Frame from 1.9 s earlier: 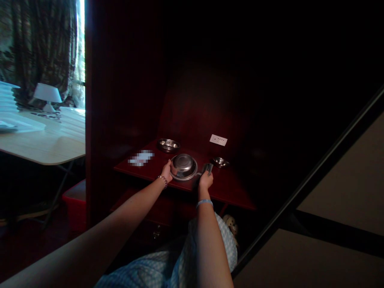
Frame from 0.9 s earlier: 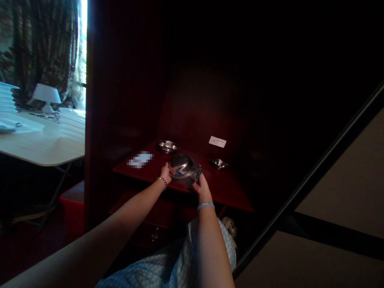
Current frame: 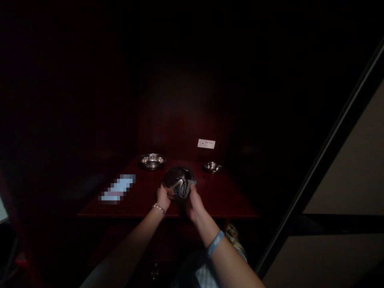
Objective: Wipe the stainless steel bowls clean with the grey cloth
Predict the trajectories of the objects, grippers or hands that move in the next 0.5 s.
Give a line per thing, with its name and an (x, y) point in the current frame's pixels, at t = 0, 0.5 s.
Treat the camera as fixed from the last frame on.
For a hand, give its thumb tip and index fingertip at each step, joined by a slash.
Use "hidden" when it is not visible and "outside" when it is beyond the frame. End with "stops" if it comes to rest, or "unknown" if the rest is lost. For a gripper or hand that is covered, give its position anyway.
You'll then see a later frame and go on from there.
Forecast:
stainless steel bowl: (178, 182) (186, 177)
grey cloth: (188, 187) (200, 175)
right hand: (191, 181)/(187, 179) (202, 169)/(196, 172)

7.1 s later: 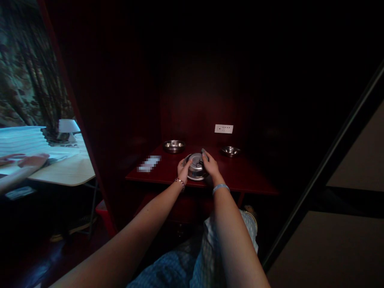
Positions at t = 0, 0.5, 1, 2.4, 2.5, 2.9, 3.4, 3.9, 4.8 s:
grey cloth: (205, 155) (197, 154) (189, 157) (187, 158) (193, 155) (206, 162) (185, 159) (204, 156) (197, 155)
left hand: (193, 159)/(189, 158) (191, 159)/(188, 159) (184, 158)/(188, 159) stops
right hand: (203, 154)/(203, 150) (192, 161)/(192, 152) (185, 164)/(183, 159) (186, 163)/(185, 156) (190, 159)/(192, 154) (202, 161)/(207, 160) (182, 165)/(184, 158) (206, 156)/(205, 158) (197, 159)/(192, 154)

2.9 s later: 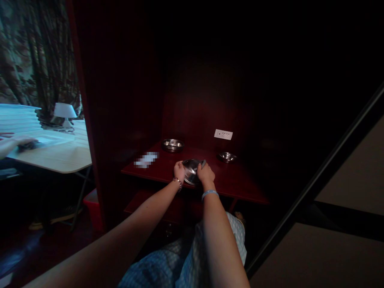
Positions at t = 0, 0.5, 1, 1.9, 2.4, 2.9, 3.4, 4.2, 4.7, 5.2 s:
stainless steel bowl: (192, 171) (192, 171) (191, 171) (189, 166) (188, 164) (189, 164) (192, 166) (196, 160) (197, 166) (196, 166)
grey cloth: (203, 165) (184, 160) (202, 159) (195, 157) (202, 158) (208, 160) (208, 162) (207, 164) (211, 164) (210, 164)
right hand: (200, 164)/(204, 164) (180, 165)/(182, 159) (204, 159)/(203, 161) (195, 161)/(191, 156) unknown

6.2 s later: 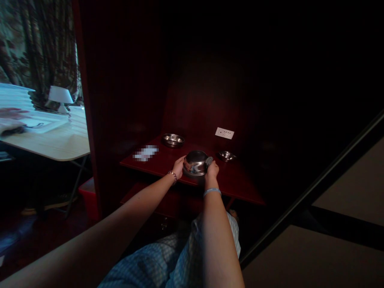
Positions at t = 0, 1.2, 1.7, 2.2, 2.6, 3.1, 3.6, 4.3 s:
left hand: (186, 158)/(188, 155) (188, 157)/(189, 159) (185, 156)/(186, 159) (183, 156)/(185, 160) (187, 156)/(188, 158) (185, 155)/(185, 163) (185, 156)/(187, 160) (186, 157)/(188, 155)

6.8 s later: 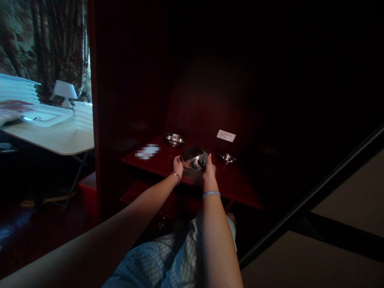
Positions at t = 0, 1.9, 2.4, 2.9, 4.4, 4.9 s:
stainless steel bowl: (193, 158) (198, 162) (199, 166) (199, 161) (196, 163) (197, 163)
grey cloth: (204, 159) (210, 159) (214, 162) (210, 159) hidden (208, 160)
left hand: (180, 157)/(181, 156) (188, 158)/(189, 159) unknown

